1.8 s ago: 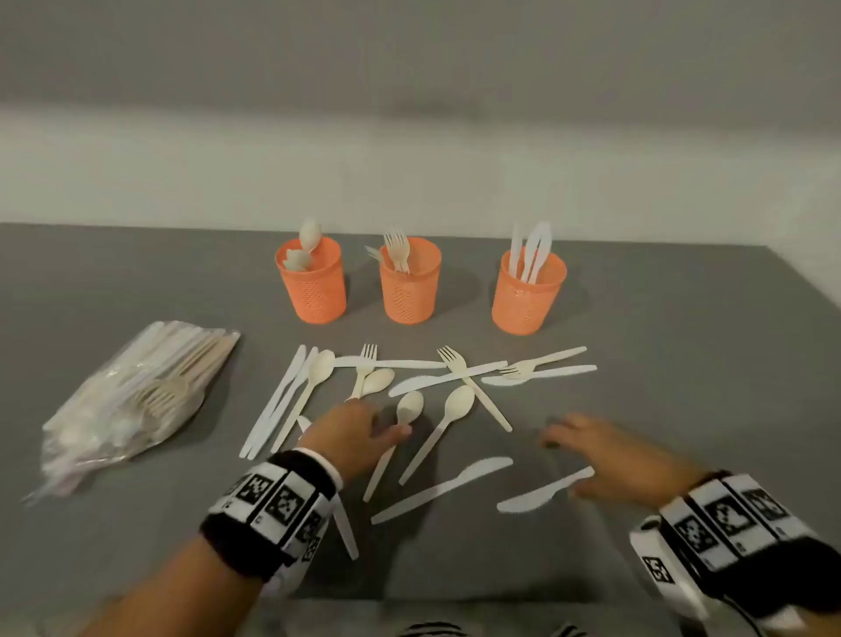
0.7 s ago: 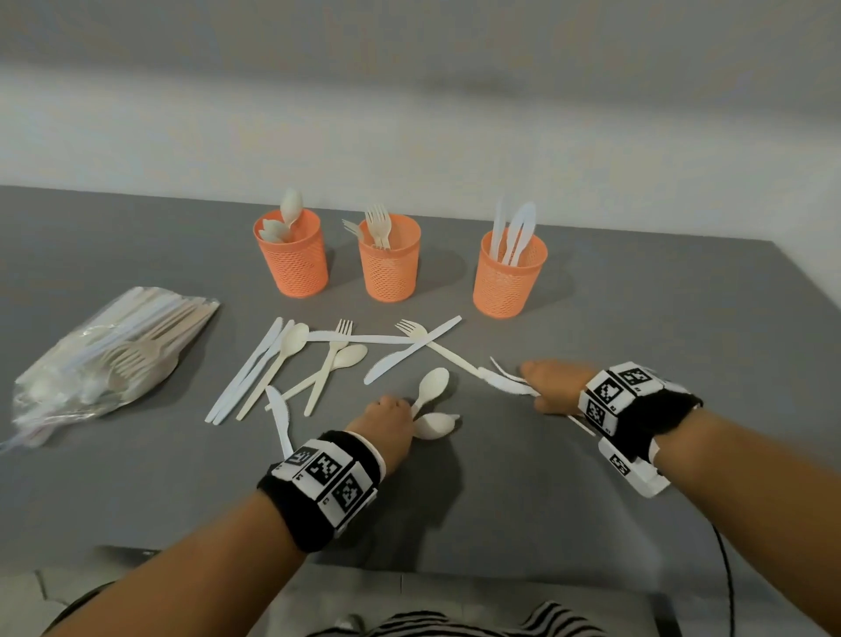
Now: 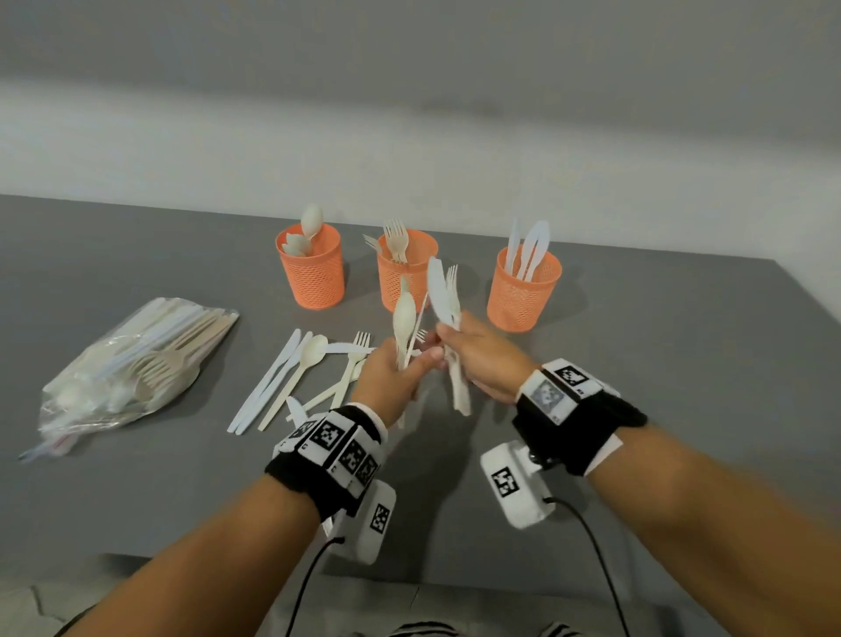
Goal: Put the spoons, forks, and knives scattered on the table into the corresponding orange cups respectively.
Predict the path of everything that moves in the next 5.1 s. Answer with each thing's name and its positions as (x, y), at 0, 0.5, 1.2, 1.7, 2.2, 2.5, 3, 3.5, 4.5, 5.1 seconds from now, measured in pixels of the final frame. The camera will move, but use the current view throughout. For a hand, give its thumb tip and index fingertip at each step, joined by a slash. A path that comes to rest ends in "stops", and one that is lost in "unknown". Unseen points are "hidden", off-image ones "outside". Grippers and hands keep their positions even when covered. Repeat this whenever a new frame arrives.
white plastic knife: (426, 368) (426, 368) (441, 369) (293, 411) (331, 375) (326, 353) (356, 365) hidden hidden hidden
cream plastic fork: hidden hidden (460, 368) (308, 416) (353, 383) hidden hidden hidden hidden hidden
white plastic knife: (302, 423) (302, 423) (302, 423) (265, 474) hidden hidden hidden hidden hidden hidden
cream plastic fork: (348, 373) (348, 373) (348, 373) (348, 373) (348, 373) (348, 373) (363, 381) (388, 347) hidden hidden
left hand: (438, 344)/(428, 359) (376, 324)/(384, 336) (298, 307)/(283, 329) (241, 300)/(224, 325) (214, 296)/(199, 322) (233, 306)/(220, 328) (279, 317)/(266, 332) (377, 293)/(373, 340) (432, 260)/(437, 261) (401, 233)/(413, 243)
right hand: (437, 324)/(422, 327) (372, 289)/(349, 299) (459, 382)/(463, 370) (292, 466)/(322, 452) (349, 396)/(354, 407) (326, 378)/(347, 378) (360, 383)/(356, 394) (364, 305)/(355, 336) (481, 277)/(470, 290) (465, 319)/(452, 333)

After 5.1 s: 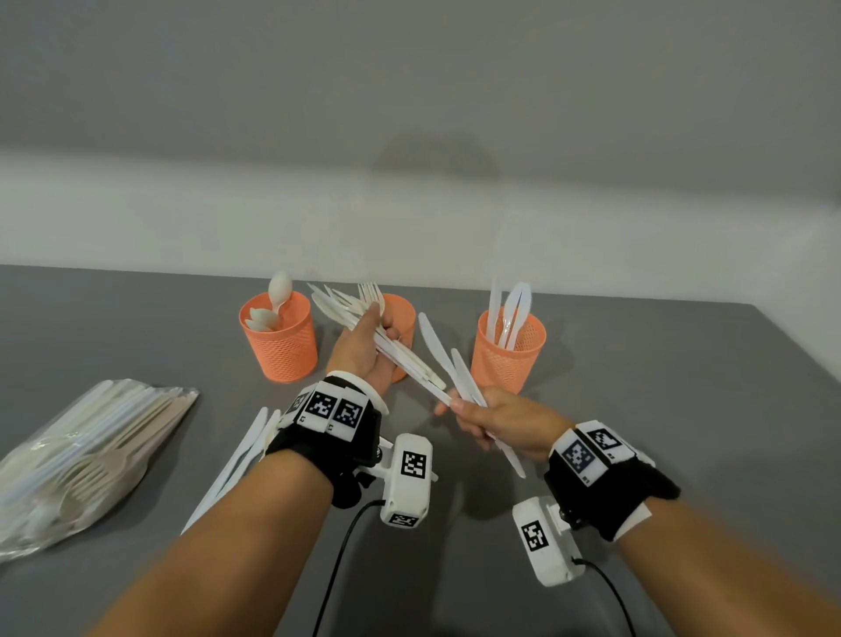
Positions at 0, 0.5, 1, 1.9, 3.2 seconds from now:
left hand: (375, 303)/(389, 315) (396, 293)/(398, 313) (429, 343)/(429, 339) (421, 339)/(423, 325) (396, 356)/(428, 368)
right hand: (447, 398)/(435, 415) (511, 309)/(505, 323) (508, 294)/(527, 271) (450, 349)/(443, 354) (397, 319)/(394, 343)

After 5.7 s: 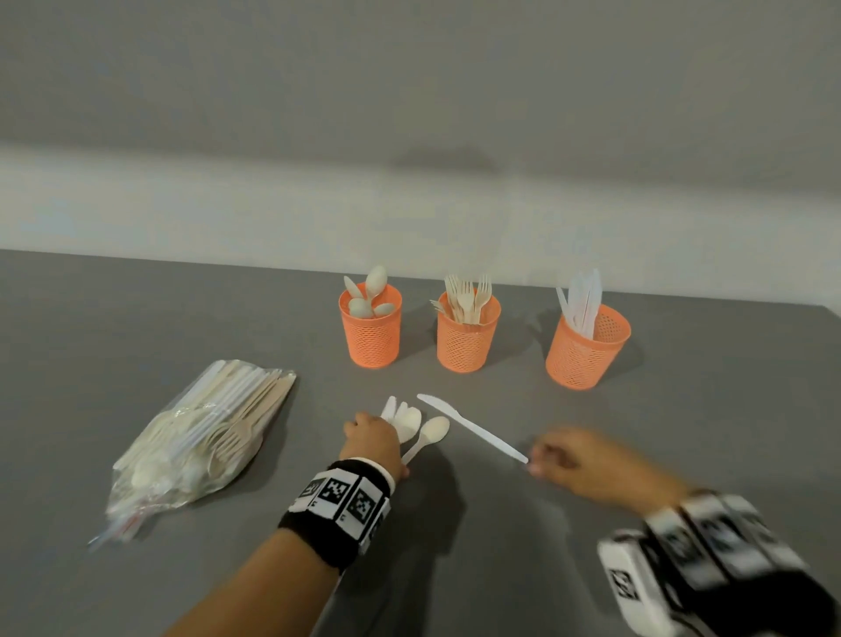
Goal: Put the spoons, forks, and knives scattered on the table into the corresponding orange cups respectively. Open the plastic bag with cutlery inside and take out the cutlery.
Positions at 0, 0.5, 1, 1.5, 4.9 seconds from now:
cream plastic spoon: hidden (433, 453) (440, 383) (465, 370) hidden
white plastic knife: (473, 428) (484, 449) (501, 393) (508, 383) hidden
white plastic knife: hidden hidden (445, 403) (487, 383) hidden
white plastic knife: hidden hidden (454, 406) (502, 383) hidden
cream plastic spoon: hidden (422, 453) (454, 380) (499, 374) hidden

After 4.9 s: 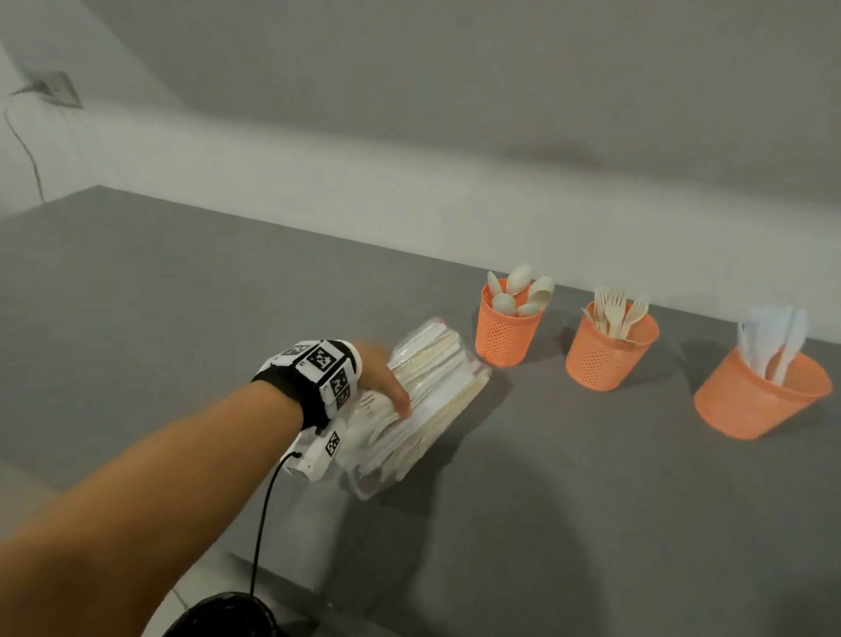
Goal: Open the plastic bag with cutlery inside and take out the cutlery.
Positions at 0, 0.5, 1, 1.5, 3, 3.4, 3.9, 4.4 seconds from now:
clear plastic zip bag: hidden hidden hidden (646, 478) (647, 494) (651, 487) (620, 490) (619, 489)
bunch of mixed plastic cutlery: hidden hidden hidden hidden hidden hidden (598, 484) (632, 463)

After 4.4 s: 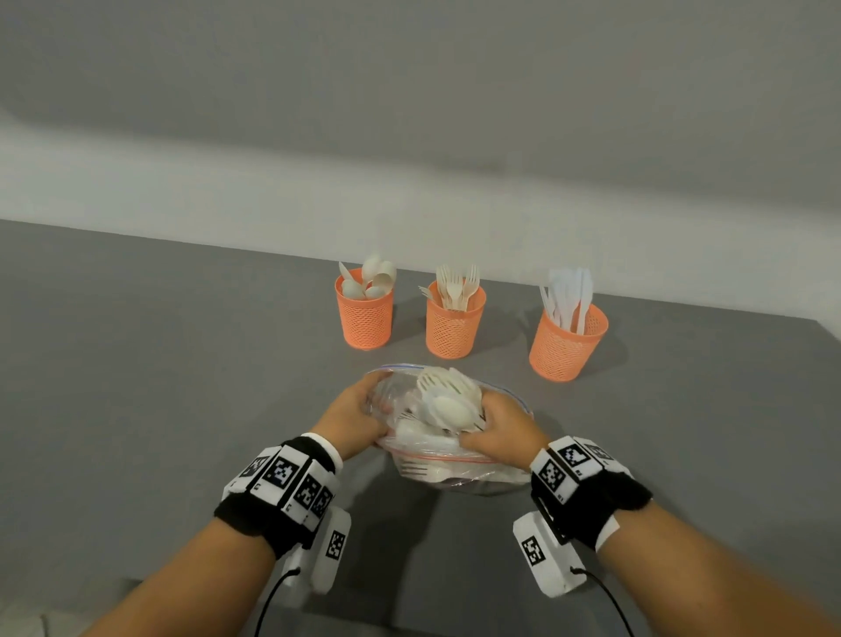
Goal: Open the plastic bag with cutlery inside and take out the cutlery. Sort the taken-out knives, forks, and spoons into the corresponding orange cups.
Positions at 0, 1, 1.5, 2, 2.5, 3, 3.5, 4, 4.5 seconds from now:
clear plastic zip bag: (449, 433) (463, 447) stops
bunch of mixed plastic cutlery: (451, 407) (468, 308) (446, 308) (443, 304) (441, 299) (420, 274) (442, 267) (460, 295) (444, 296)
bunch of white plastic knives: hidden hidden hidden (464, 310) (487, 297) (482, 322) (509, 331) (546, 354) (546, 359)
left hand: (385, 425)/(399, 373) (486, 349)/(492, 307) (471, 308)/(488, 304) (466, 305)/(481, 296) (464, 304)/(484, 296) (452, 281)/(452, 274) (473, 256)/(471, 254) (487, 279)/(487, 280) (470, 280)/(473, 279)
right hand: (453, 438)/(450, 410) (442, 284)/(431, 295) (465, 283)/(471, 290) (476, 285)/(468, 296) (494, 267)/(481, 276) (451, 302)/(460, 291) (478, 341)/(475, 305) (513, 346)/(517, 359) (519, 354)/(509, 353)

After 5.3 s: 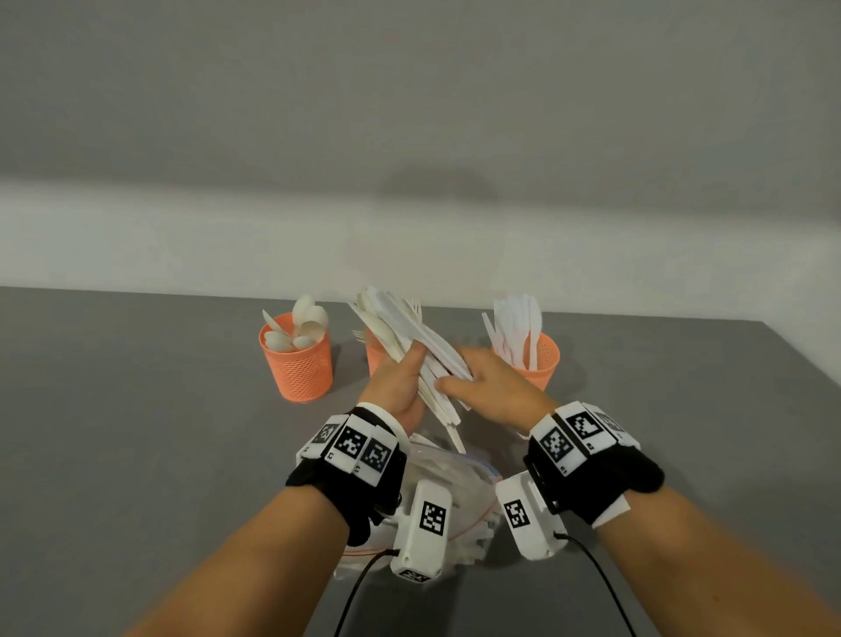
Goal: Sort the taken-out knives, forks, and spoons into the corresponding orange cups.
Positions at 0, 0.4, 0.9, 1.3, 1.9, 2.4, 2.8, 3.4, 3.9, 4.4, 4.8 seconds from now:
bunch of mixed plastic cutlery: (410, 361) (418, 354) (410, 353) (412, 344) (405, 334) (421, 337) (423, 347) (403, 342) (406, 344) (416, 349) (398, 337)
bunch of white plastic knives: (440, 352) (449, 354) (473, 357) (549, 254) hidden hidden hidden hidden hidden hidden hidden
white plastic knife: hidden hidden hidden hidden hidden hidden (428, 344) (426, 331) (463, 321) (520, 337) hidden
left hand: (432, 332)/(420, 329) (426, 331)/(450, 337) (442, 337)/(435, 325) (443, 327)/(438, 320) (442, 326)/(429, 320) (458, 323)/(461, 326) (462, 334)/(455, 325) (443, 324)/(453, 331) (441, 327)/(432, 323) (447, 339)/(447, 342) (426, 316)/(434, 317)
right hand: (436, 379)/(437, 378) (424, 370)/(430, 372) (459, 368)/(442, 348) (534, 260)/(533, 249) (429, 366)/(429, 317) (435, 402)/(418, 372) (435, 391)/(431, 395) (438, 342)/(441, 337) (465, 333)/(472, 335) (535, 343)/(535, 321) (446, 347)/(440, 357)

